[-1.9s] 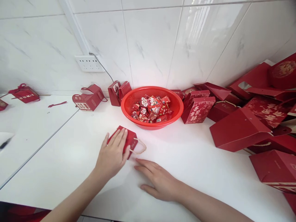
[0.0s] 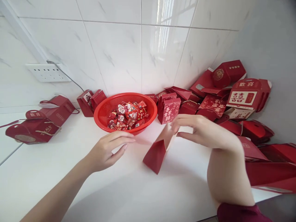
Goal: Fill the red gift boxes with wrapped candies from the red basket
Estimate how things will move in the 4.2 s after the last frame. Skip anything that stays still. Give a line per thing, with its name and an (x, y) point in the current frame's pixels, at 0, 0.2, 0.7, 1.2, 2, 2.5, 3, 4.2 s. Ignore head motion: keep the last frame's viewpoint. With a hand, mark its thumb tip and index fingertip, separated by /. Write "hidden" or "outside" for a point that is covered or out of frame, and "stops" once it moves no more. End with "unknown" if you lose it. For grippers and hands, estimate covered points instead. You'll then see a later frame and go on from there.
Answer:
red tapered gift box with flap lid: (158, 151) (143, 159) (147, 158) (147, 154) (138, 150) (136, 151) stops
large red candy packet with cartoon print: hidden hidden hidden hidden hidden (133, 104) (133, 114) (136, 130)
left hand: (123, 146)/(135, 142) (127, 145)/(146, 142) (131, 158)/(138, 161) (138, 153)/(144, 152) (130, 142)/(135, 145) (131, 142)/(134, 149) (117, 112)/(122, 118) (133, 135)/(131, 133)
right hand: (178, 133)/(175, 135) (156, 137)/(154, 142) (153, 138)/(151, 142) (149, 140)/(149, 142) (132, 110)/(130, 111) (134, 102)/(136, 102) (137, 118)/(137, 114) (144, 130)/(146, 128)

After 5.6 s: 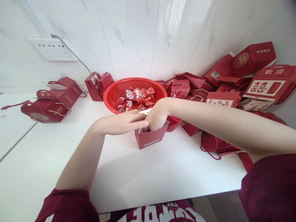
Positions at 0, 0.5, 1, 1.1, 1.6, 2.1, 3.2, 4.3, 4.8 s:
red tapered gift box with flap lid: (152, 134) (152, 135) (148, 133) (147, 132) (151, 133) (156, 133) (145, 130) stops
small red patterned candy: hidden hidden hidden hidden hidden (143, 95) (146, 94) hidden (146, 135)
left hand: (148, 126)/(148, 128) (142, 135)/(144, 126) (140, 126)/(134, 135) (141, 131)/(140, 131) (144, 147)/(149, 133) (150, 148)/(154, 133) (137, 131)/(142, 120) (130, 95)/(133, 97) (136, 112)/(139, 114)

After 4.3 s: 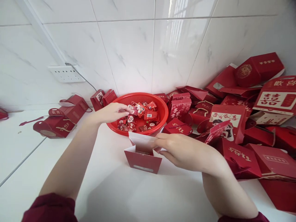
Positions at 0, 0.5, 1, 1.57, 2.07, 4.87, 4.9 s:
red tapered gift box with flap lid: (143, 156) (141, 154) (141, 153) (141, 152) (143, 153) (90, 102) (90, 102)
left hand: (130, 114)/(133, 115) (138, 127)/(141, 129) (135, 135)/(135, 134) (136, 104)/(141, 103) (140, 144)/(143, 129) (91, 91)/(85, 87) (90, 90)/(82, 87)

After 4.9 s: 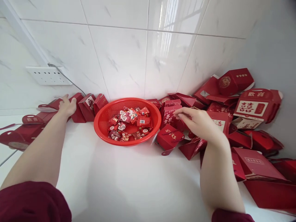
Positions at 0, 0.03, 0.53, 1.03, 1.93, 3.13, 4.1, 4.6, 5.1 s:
red gift box with dark cord handles and white lining: (169, 138) (169, 138) (171, 139) (161, 153) (138, 186) (124, 171) (137, 176) (142, 181) (146, 185)
left hand: (79, 96)/(73, 92) (78, 96)/(70, 92) (136, 150)/(145, 150) (146, 181)/(152, 174) (122, 160)/(117, 167) (117, 162)/(111, 172) (126, 176)/(118, 187) (134, 163)/(128, 169) (139, 173)/(139, 173)
right hand: (180, 115)/(174, 115) (184, 114)/(177, 114) (169, 133)/(169, 121) unknown

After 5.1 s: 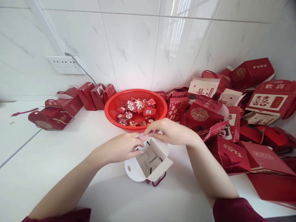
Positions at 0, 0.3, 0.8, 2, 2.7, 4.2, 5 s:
red gift box with dark cord handles and white lining: (149, 160) (148, 153) (143, 152) (146, 153) (145, 151) (146, 150) (146, 148)
dark red candy packet with gold lettering: hidden hidden hidden (148, 136) (144, 147) stops
red candy packet with round emblem: hidden hidden hidden hidden hidden (131, 110) (147, 156)
left hand: (143, 151)/(143, 152) (137, 154)/(132, 160) (121, 141)/(127, 138) (134, 137)/(124, 140) (126, 113)/(125, 107) (138, 110)/(136, 111) (131, 115)/(137, 114)
right hand: (151, 135)/(144, 138) (142, 115)/(139, 118) (130, 131)/(134, 132) (145, 141)/(140, 136) (150, 132)/(147, 133) (149, 132)/(149, 133) (149, 131)/(150, 132)

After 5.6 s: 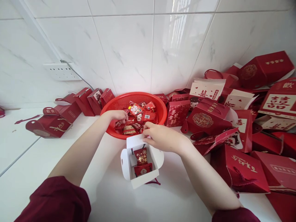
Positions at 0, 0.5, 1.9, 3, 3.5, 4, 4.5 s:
left hand: (128, 123)/(129, 122) (126, 120)/(125, 118) (129, 119)/(138, 114) (132, 121)/(136, 113) (132, 116)/(136, 112) (138, 142)/(136, 139) (136, 141)/(134, 140)
right hand: (144, 139)/(146, 142) (144, 138)/(147, 142) (143, 137)/(148, 142) (143, 137)/(148, 141) (157, 116)/(154, 119) (135, 108)/(138, 110) (143, 118)/(145, 116)

